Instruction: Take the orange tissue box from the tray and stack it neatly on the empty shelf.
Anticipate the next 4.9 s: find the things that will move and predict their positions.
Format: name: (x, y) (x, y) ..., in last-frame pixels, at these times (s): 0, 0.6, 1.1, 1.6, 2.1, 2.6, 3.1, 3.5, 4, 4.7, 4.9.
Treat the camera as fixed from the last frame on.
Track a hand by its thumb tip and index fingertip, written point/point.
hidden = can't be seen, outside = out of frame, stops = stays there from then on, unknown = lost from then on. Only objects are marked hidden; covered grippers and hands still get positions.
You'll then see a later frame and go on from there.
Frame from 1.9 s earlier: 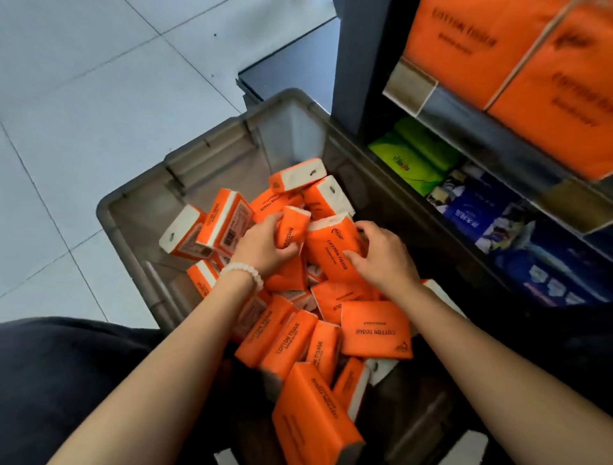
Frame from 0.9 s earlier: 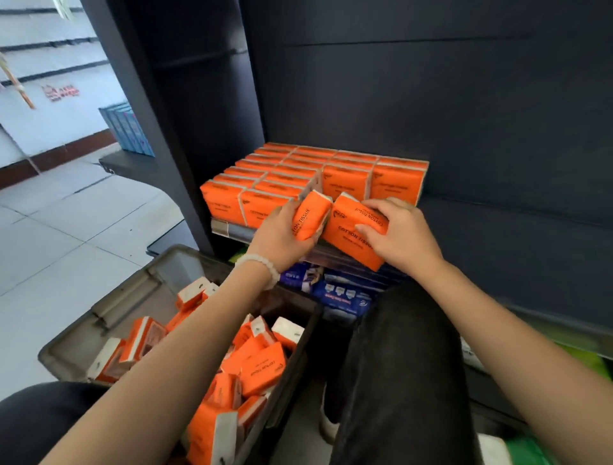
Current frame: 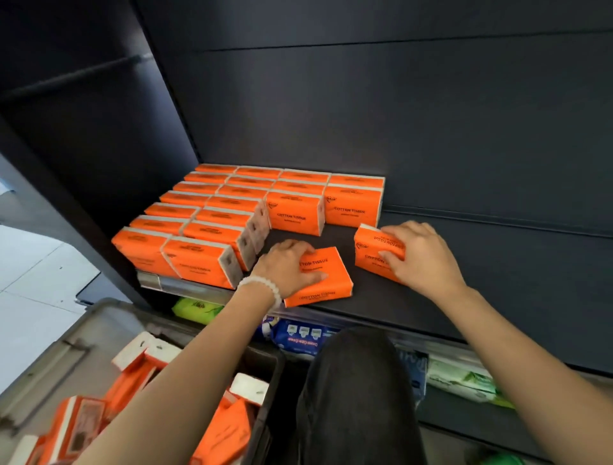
orange tissue pack: (321, 276) (320, 264) (304, 241) (299, 227) (298, 228) (290, 221) stops
orange tissue pack: (380, 253) (387, 255) (382, 242) (346, 220) (345, 219) (351, 213) stops
orange tissue pack: hidden hidden hidden hidden hidden hidden hidden hidden outside (114, 456) (123, 427)
orange tissue pack: hidden hidden hidden hidden hidden hidden (212, 392) (212, 392) (209, 388) (190, 380) (201, 364)
left hand: (324, 271)/(313, 249) (322, 259)/(318, 232) (289, 232)/(304, 215) (284, 213)/(295, 199) (285, 222)/(294, 200) (242, 305)/(241, 293) (113, 461)/(114, 448) outside/(90, 449) (151, 454)/(129, 464) (117, 422)/(103, 429) (126, 397)/(111, 400)
right hand: (382, 254)/(382, 228) (388, 258)/(394, 221) (394, 246)/(397, 220) (359, 228)/(362, 205) (357, 228)/(356, 202) (293, 289)/(296, 270) (200, 385)/(203, 361) (171, 388)/(179, 367) (199, 398)/(204, 374) (188, 375)/(186, 352) (202, 360)/(197, 339)

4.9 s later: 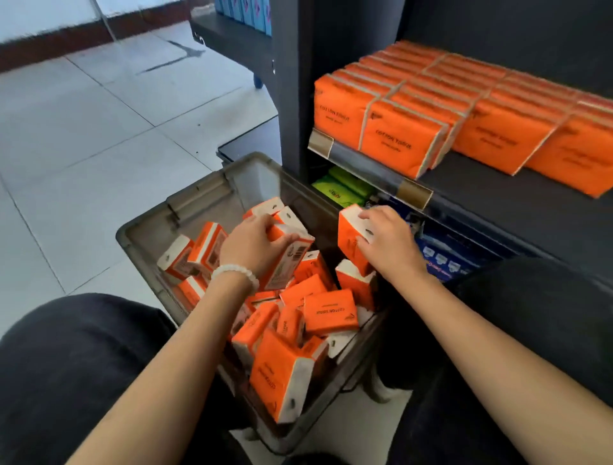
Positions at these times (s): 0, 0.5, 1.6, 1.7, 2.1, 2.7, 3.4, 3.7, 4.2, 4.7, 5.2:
orange tissue pack: (284, 255) (450, 207) (513, 180) (513, 186) (493, 203) (492, 189) (487, 162) (490, 159) (494, 154) (494, 144) (494, 144)
orange tissue pack: (355, 238) (572, 220) outside outside outside outside (585, 182) (562, 173) (562, 171) (574, 168) (574, 168)
left hand: (297, 231)/(277, 229) (515, 185)/(473, 162) (553, 183)/(531, 153) (558, 184)/(534, 162) (535, 206)/(519, 179) (529, 196)/(537, 149) (506, 151)/(521, 127) (499, 147)/(521, 124) (522, 142)/(529, 111) (417, 210)/(397, 198) (256, 264)/(243, 262)
right hand: (361, 233)/(360, 213) outside outside outside outside outside outside (610, 171)/outside (607, 175)/outside (479, 228)/(487, 205) (340, 221)/(342, 202)

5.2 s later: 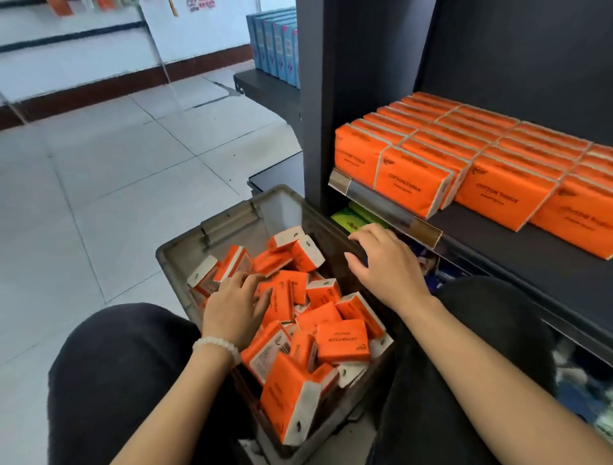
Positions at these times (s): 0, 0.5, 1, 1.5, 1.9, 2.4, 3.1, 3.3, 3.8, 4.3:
orange tissue pack: (285, 238) (285, 238) (288, 237) (285, 230) (325, 213) (535, 168) (552, 220) (529, 234) (490, 211) (489, 209)
orange tissue pack: (306, 253) (306, 253) (298, 248) (301, 242) (373, 241) outside outside outside outside outside
left hand: (271, 289)/(261, 286) (271, 257)/(263, 250) (283, 250)/(277, 238) (282, 236)/(274, 222) (326, 203)/(314, 181) (559, 153)/(518, 126) (585, 208)/(597, 165) (594, 223)/outside (505, 199)/(524, 173) (486, 189)/(513, 171)
right hand: (349, 254)/(351, 237) (309, 256)/(315, 240) (300, 257)/(304, 237) (309, 248)/(309, 228) (393, 247)/(395, 215) outside outside outside outside outside

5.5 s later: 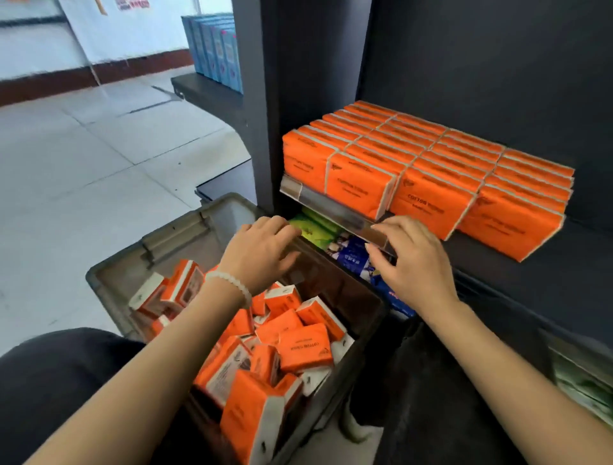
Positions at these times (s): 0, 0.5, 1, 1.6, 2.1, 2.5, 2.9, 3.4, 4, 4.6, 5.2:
orange tissue pack: (227, 318) (227, 318) (235, 321) (234, 318) (276, 277) (440, 240) (448, 229) (444, 236) (418, 219) (410, 210) (410, 210)
orange tissue pack: (321, 316) (321, 316) (303, 316) (300, 311) (331, 281) (534, 257) (533, 262) (527, 266) (487, 237) (504, 233) (504, 233)
left hand: (294, 255)/(290, 241) (225, 310)/(219, 292) (241, 314)/(233, 295) (241, 306)/(234, 295) (286, 266)/(278, 237) (441, 228)/(420, 194) (436, 222)/(426, 190) (444, 234)/(460, 203) (403, 227)/(417, 202) (330, 242)/(329, 220) (240, 293)/(235, 278)
right hand: (370, 243)/(374, 228) (297, 294)/(301, 277) (294, 313)/(298, 300) (296, 299)/(298, 288) (338, 268)/(339, 242) (561, 234)/(566, 191) (544, 258)/(548, 216) (553, 273)/(558, 244) (508, 249)/(523, 228) (425, 219)/(433, 215) (276, 310)/(276, 292)

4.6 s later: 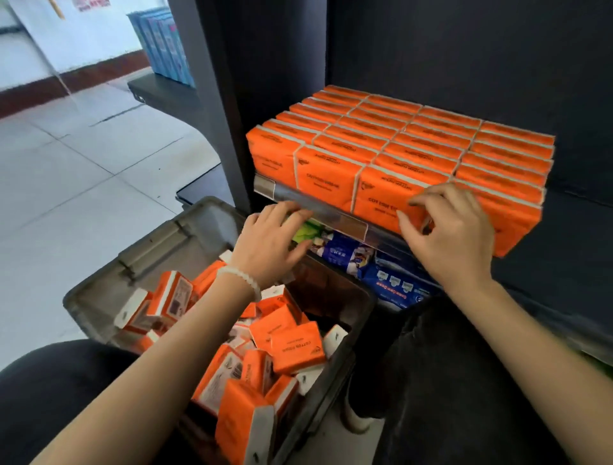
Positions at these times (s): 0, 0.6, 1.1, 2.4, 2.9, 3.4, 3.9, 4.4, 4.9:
orange tissue pack: (242, 298) (242, 298) (245, 299) (252, 250) (443, 192) (481, 235) (466, 240) (458, 240) (458, 248)
orange tissue pack: (273, 326) (273, 326) (277, 331) (300, 271) outside outside outside outside (607, 178)
left hand: (308, 240)/(307, 216) (230, 296)/(223, 281) (243, 300)/(239, 281) (251, 244)/(240, 222) (486, 172)/(464, 133) (512, 241)/(516, 207) (493, 251)/(503, 217) (471, 252)/(496, 218) (476, 253)/(499, 221)
right hand: (404, 208)/(413, 202) (267, 311)/(266, 292) (278, 321)/(289, 304) (295, 247)/(305, 213) (607, 177)/outside outside outside outside outside

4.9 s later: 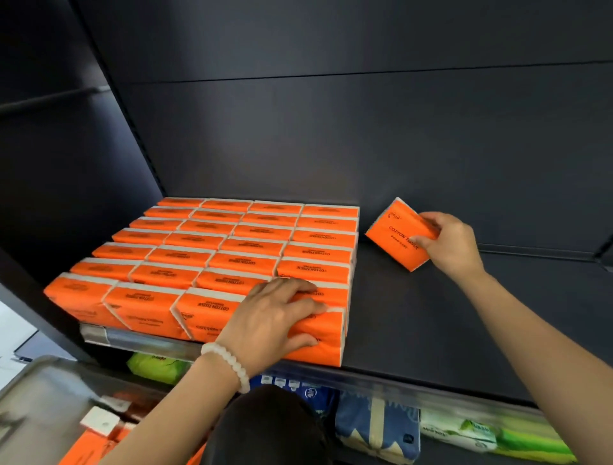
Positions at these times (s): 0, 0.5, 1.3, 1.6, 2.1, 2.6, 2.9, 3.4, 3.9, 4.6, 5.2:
orange tissue pack: (402, 234) (383, 232) (395, 228) stops
orange tissue pack: hidden hidden hidden hidden hidden outside outside outside outside (185, 224) (206, 268)
orange tissue pack: outside outside outside outside outside outside outside outside (121, 397) (281, 204) (305, 251)
left hand: (313, 350)/(322, 311) (313, 345)/(321, 306) (302, 344)/(295, 305) (211, 417)/(207, 372) outside outside outside outside outside (185, 246)/(177, 217) (211, 267)/(190, 232)
right hand: (412, 238)/(418, 215) (391, 230)/(391, 214) (353, 275)/(360, 248) (274, 335)/(284, 297) (66, 464)/(88, 411) outside/(145, 447) outside/(170, 463) outside/(161, 455) (109, 387)/(132, 342) (280, 209)/(279, 180) (306, 274)/(316, 220)

